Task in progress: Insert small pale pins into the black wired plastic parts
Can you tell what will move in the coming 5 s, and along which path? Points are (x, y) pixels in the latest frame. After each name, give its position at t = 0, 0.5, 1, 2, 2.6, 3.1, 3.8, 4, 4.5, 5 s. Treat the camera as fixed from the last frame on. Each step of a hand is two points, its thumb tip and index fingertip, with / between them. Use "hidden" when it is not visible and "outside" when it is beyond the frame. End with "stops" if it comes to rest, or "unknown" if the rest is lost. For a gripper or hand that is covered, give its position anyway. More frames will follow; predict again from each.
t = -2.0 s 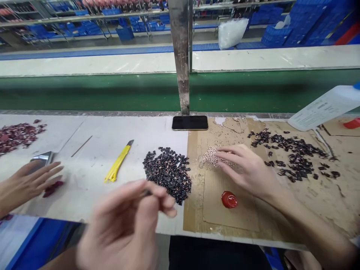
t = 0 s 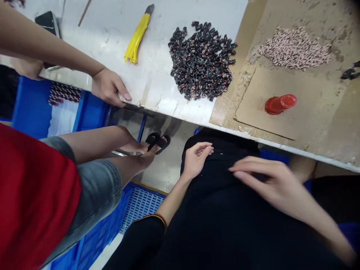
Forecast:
left hand: (213, 147)/(211, 146) (204, 142)/(202, 141) (196, 138)/(197, 137) (197, 177)/(204, 178) (224, 111)/(231, 113) (242, 62)/(244, 70) (238, 26)/(244, 25) (237, 37)/(239, 48) (231, 36)/(231, 26) (230, 34)/(228, 22)
right hand: (237, 174)/(232, 176) (204, 176)/(201, 181) (203, 177)/(205, 182) (221, 174)/(226, 176) outside (324, 29)/(312, 36) (294, 40)/(278, 54) (292, 35)/(277, 48) (242, 36)/(234, 52) (241, 40)/(235, 55)

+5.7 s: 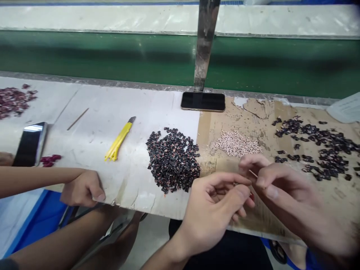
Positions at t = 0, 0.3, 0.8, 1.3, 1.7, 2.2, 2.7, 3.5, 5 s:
small black wired plastic part: (225, 181) (250, 193) (244, 193) (245, 199) (250, 200) hidden hidden hidden (267, 209)
small pale pin: hidden (268, 199) (261, 195) (262, 205) (267, 209) (281, 209) (298, 210) (270, 214) (283, 215)
left hand: (253, 190)/(252, 190) (281, 205)/(266, 201) (257, 196)/(260, 200) (259, 206)/(265, 214) (261, 206)/(269, 214) (195, 131)/(197, 135) (232, 147)/(233, 153) (262, 212)/(266, 216) (267, 213)/(267, 206)
right hand: (264, 185)/(261, 189) (265, 194)/(262, 200) (259, 194)/(261, 196) (262, 208)/(261, 207) (269, 211)/(265, 210) unknown

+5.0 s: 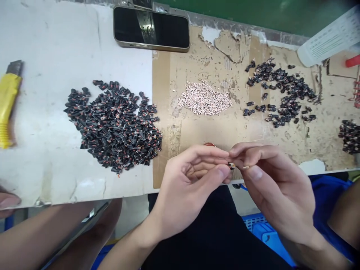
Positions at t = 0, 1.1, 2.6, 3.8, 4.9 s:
small black wired plastic part: (231, 166) (241, 170) hidden hidden hidden
small black wired plastic part: hidden hidden (145, 104) hidden (178, 150)
small pale pin: hidden hidden hidden (230, 151) (226, 160)
left hand: (230, 170)/(231, 162) (234, 167)/(236, 158) (144, 106)/(147, 98) (222, 155)/(227, 162) (173, 158)/(182, 145)
right hand: (245, 167)/(246, 171) (236, 177)/(254, 157) (174, 89)/(174, 99) (225, 153)/(229, 154) (231, 158)/(229, 159)

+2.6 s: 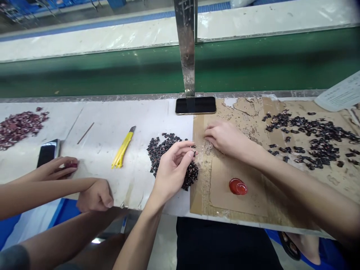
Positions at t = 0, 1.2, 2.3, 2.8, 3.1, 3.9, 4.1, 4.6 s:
small black wired plastic part: (193, 149) hidden (212, 180) (210, 179) (237, 191) (249, 197) stops
small pale pin: hidden (249, 185) (253, 195) (244, 193) (263, 197) (256, 198) (256, 198) (253, 200)
left hand: (192, 151)/(194, 146) (243, 187)/(248, 192) (209, 185)/(215, 176) (206, 186)/(209, 176) (237, 194)/(241, 191) (250, 197)/(248, 188) stops
right hand: (207, 136)/(206, 142) (246, 186)/(247, 186) (258, 194)/(255, 195) (249, 194)/(247, 193) (261, 194)/(262, 201) (255, 196)/(258, 201) (255, 197)/(257, 201) (254, 201)/(255, 202)

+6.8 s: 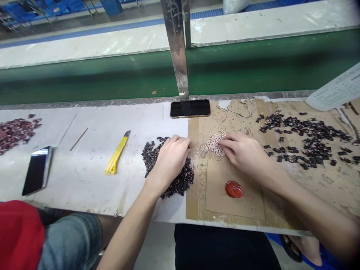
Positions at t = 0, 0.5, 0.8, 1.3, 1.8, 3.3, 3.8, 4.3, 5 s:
small black wired plastic part: hidden (203, 153) hidden hidden hidden (237, 198) (240, 201) (238, 201) (242, 199)
small pale pin: hidden hidden (246, 172) (240, 181) (241, 196) (254, 198) (248, 202) (244, 204) (244, 200)
left hand: (187, 148)/(191, 153) (201, 158)/(206, 153) (242, 180)/(247, 176) (244, 185)/(242, 192) (249, 207)/(240, 209) (237, 197)/(238, 190) (240, 200)/(239, 194) (241, 204)/(236, 197) (249, 197)/(238, 191)
right hand: (224, 145)/(219, 148) (235, 147)/(232, 145) (248, 172)/(248, 166) (242, 183)/(239, 180) (243, 197)/(242, 197) (254, 198)/(252, 199) (248, 202)/(247, 205) (245, 203)/(244, 207) (244, 200)/(243, 200)

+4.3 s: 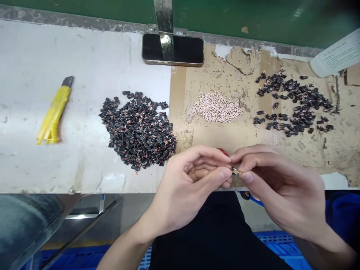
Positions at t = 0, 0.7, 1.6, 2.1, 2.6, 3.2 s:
small black wired plastic part: (234, 171) (241, 169) (237, 169) (235, 170) (254, 123) hidden
left hand: (235, 174)/(233, 167) (259, 168)/(235, 159) (242, 171)/(223, 160) (237, 177)/(227, 155) (181, 106)/(183, 98) (157, 99)/(165, 99)
right hand: (238, 172)/(239, 176) (240, 169)/(243, 170) (233, 170)/(237, 167) (236, 172)/(236, 170) (256, 132)/(257, 126) (226, 114)/(222, 109)

